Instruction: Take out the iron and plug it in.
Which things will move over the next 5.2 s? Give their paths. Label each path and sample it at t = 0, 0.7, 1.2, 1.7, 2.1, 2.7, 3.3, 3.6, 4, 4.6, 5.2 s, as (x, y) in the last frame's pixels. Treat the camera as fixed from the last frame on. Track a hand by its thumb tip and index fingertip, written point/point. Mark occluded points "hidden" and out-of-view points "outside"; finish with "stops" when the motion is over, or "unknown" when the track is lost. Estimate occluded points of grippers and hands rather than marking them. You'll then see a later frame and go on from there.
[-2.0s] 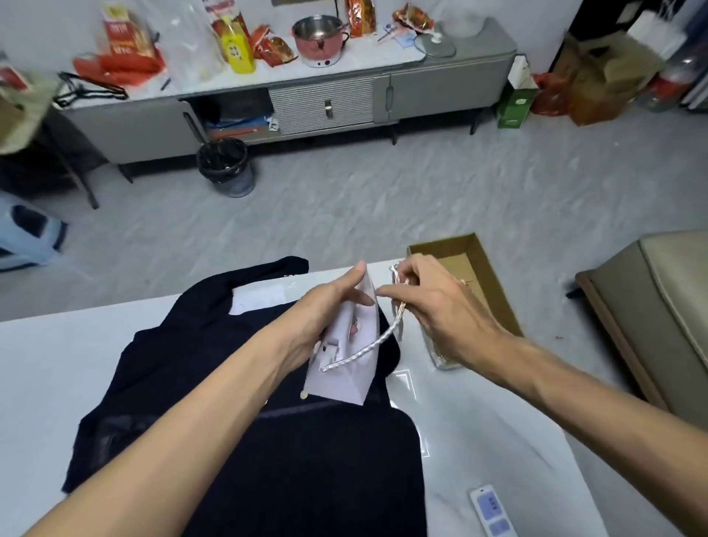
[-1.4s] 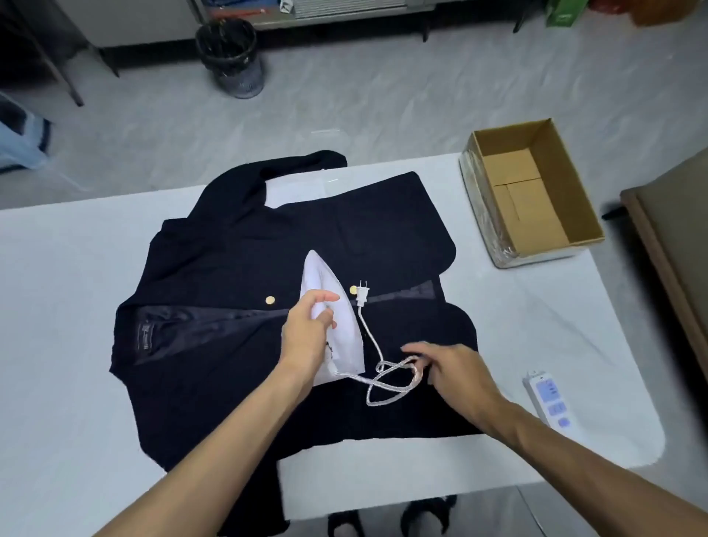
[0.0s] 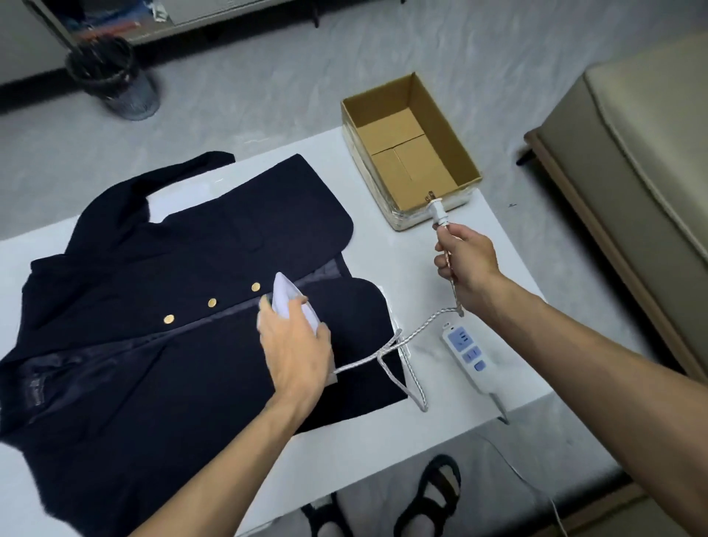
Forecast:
white plug with braided cord: (438, 211) (581, 235) (489, 364) (490, 357) (483, 358) (483, 365) (483, 365) hidden hidden hidden hidden
white and blue power strip: (469, 355) (469, 355) (468, 356) (470, 358) (467, 353) (466, 350) (468, 351) (465, 347) stops
left hand: (314, 325)/(307, 299) (471, 377)/(476, 392) (450, 350)/(467, 319) (453, 348)/(469, 327) (449, 349)/(469, 331) (452, 352)/(469, 331) (450, 352)/(470, 331) (450, 352)/(468, 331) (452, 351)/(469, 329) (449, 352)/(469, 328) (449, 341)/(459, 323)
right hand: (438, 231)/(431, 231) (582, 252)/(576, 265) (498, 365)/(499, 358) (491, 354)/(499, 349) (484, 357)/(496, 353) (476, 357)/(491, 355) (470, 358)/(488, 357) (476, 354)/(485, 357) (464, 350)/(480, 352) (471, 348)/(470, 344) (474, 350)/(480, 348)

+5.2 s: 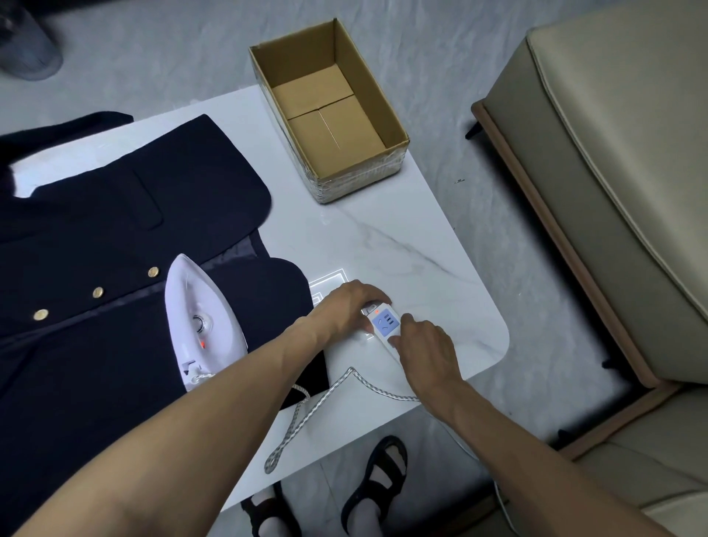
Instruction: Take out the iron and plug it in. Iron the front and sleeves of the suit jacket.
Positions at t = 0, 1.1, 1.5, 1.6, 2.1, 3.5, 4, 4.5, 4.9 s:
white electric iron: (204, 323) (210, 324) (217, 324) (217, 324) (165, 312) (155, 368) (152, 368) (22, 431) (35, 434)
white and blue power strip: (388, 329) (403, 334) (403, 334) (403, 334) (403, 334) (403, 334) (403, 334) (403, 334) hidden
left hand: (373, 324)/(385, 304) (81, 340)/(94, 328) (101, 409)/(106, 364) (97, 407)/(109, 363) (42, 397)/(54, 376) (34, 434)/(30, 407) (16, 451)/(36, 414) outside outside
right hand: (399, 332)/(405, 330) (170, 315)/(192, 306) (170, 340)/(190, 320) (164, 332)/(186, 320) (106, 266)/(95, 310) (123, 357)/(116, 370) (82, 386)/(97, 348) outside outside

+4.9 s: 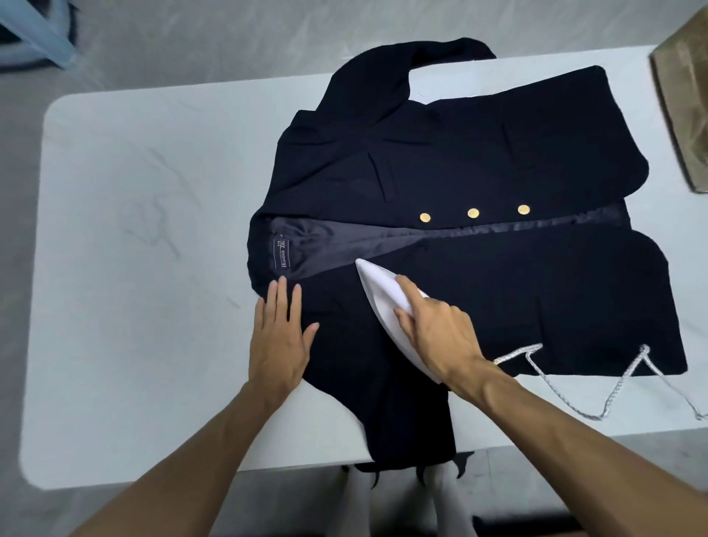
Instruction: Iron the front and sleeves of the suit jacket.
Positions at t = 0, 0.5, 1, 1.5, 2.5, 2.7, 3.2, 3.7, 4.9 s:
white electric iron: (398, 319) (345, 328) (338, 332) (330, 328) (337, 330) (346, 327) (389, 310) (389, 321) (441, 332)
left hand: (313, 324)/(294, 289) (300, 334)/(267, 291) (309, 363)/(263, 291) (304, 359)/(261, 292) (303, 355)/(265, 284) (303, 353)/(266, 283) (306, 353)/(269, 280) (294, 312)/(273, 275) (290, 264)/(296, 248)
right hand: (400, 303)/(401, 274) (336, 328)/(334, 294) (323, 331)/(320, 304) (313, 329)/(303, 291) (327, 330)/(314, 288) (346, 334)/(327, 289) (377, 304)/(377, 262) (388, 303)/(391, 263) (354, 238)/(359, 236)

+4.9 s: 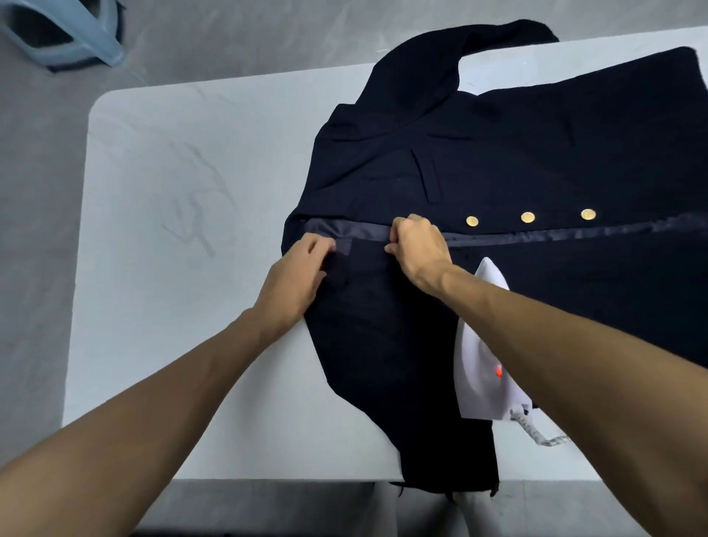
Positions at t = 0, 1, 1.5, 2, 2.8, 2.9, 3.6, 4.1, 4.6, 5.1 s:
white electric iron: (487, 349) (377, 316) (360, 322) (404, 296) (413, 309) (419, 309) (393, 316) (366, 318) (378, 306) (477, 301)
left hand: (324, 267)/(331, 251) (301, 298)/(309, 273) (304, 294)/(310, 286) (325, 303)/(310, 283) (375, 332)/(352, 282) (376, 336)/(354, 281) (362, 331)/(339, 276) (317, 324)/(311, 276) (321, 315)/(307, 270) (318, 312)/(308, 275)
right hand: (392, 241)/(398, 239) (374, 298)/(379, 257) (351, 308)/(346, 269) (410, 285)/(400, 242) (418, 306)/(411, 264) (427, 303)/(421, 262) (390, 309)/(381, 266) (359, 308)/(356, 269) (382, 306)/(361, 263) (481, 282)/(481, 242)

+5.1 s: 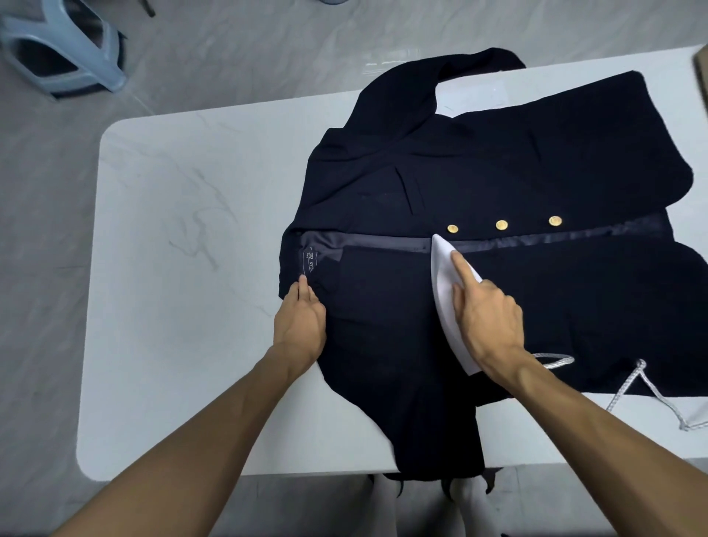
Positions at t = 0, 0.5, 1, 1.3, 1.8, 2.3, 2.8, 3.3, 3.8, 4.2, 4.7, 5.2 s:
white electric iron: (458, 301) (461, 319) (508, 322) (482, 318) (529, 315) (527, 324) (522, 316) (522, 316) (503, 314) (372, 336) (499, 311) (490, 328)
left hand: (316, 316)/(306, 283) (404, 336)/(372, 282) (412, 340)/(377, 281) (410, 341)/(376, 282) (413, 339)/(376, 280) (408, 337)/(381, 283) (324, 298)/(334, 289) (376, 328)/(372, 285) (347, 334)/(319, 298) (301, 339)/(297, 299) (343, 341)/(307, 298) (442, 311)/(420, 279)
right hand: (460, 284)/(459, 248) (466, 312)/(460, 274) (500, 308)/(497, 271) (486, 308)/(476, 270) (520, 299)/(518, 264) (524, 306)/(528, 271) (408, 265)/(395, 250) (411, 301)/(403, 276) (495, 306)/(497, 271) (360, 330)/(344, 296) (510, 290)/(506, 255) (497, 322)/(490, 281)

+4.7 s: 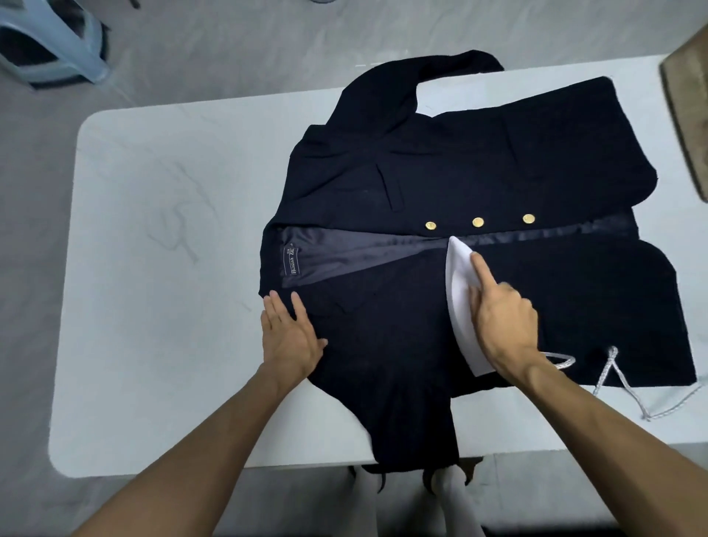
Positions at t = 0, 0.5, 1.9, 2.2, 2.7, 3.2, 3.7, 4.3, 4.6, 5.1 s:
white electric iron: (472, 304) (464, 321) (573, 290) (541, 302) (629, 293) (636, 290) (601, 302) (695, 302) (630, 303) (685, 304)
left hand: (323, 334)/(288, 292) (420, 305)/(399, 273) (415, 305)/(395, 278) (477, 289)/(453, 259) (487, 287)/(457, 260) (490, 286)/(457, 259) (496, 288)/(471, 259) (539, 296)/(516, 263) stops
right hand: (483, 284)/(480, 250) (470, 315)/(465, 275) (572, 269)/(561, 232) (544, 286)/(532, 250) (638, 273)/(630, 236) (655, 271)/(646, 234) (612, 281)/(604, 244) outside (637, 293)/(630, 249) (706, 286)/outside

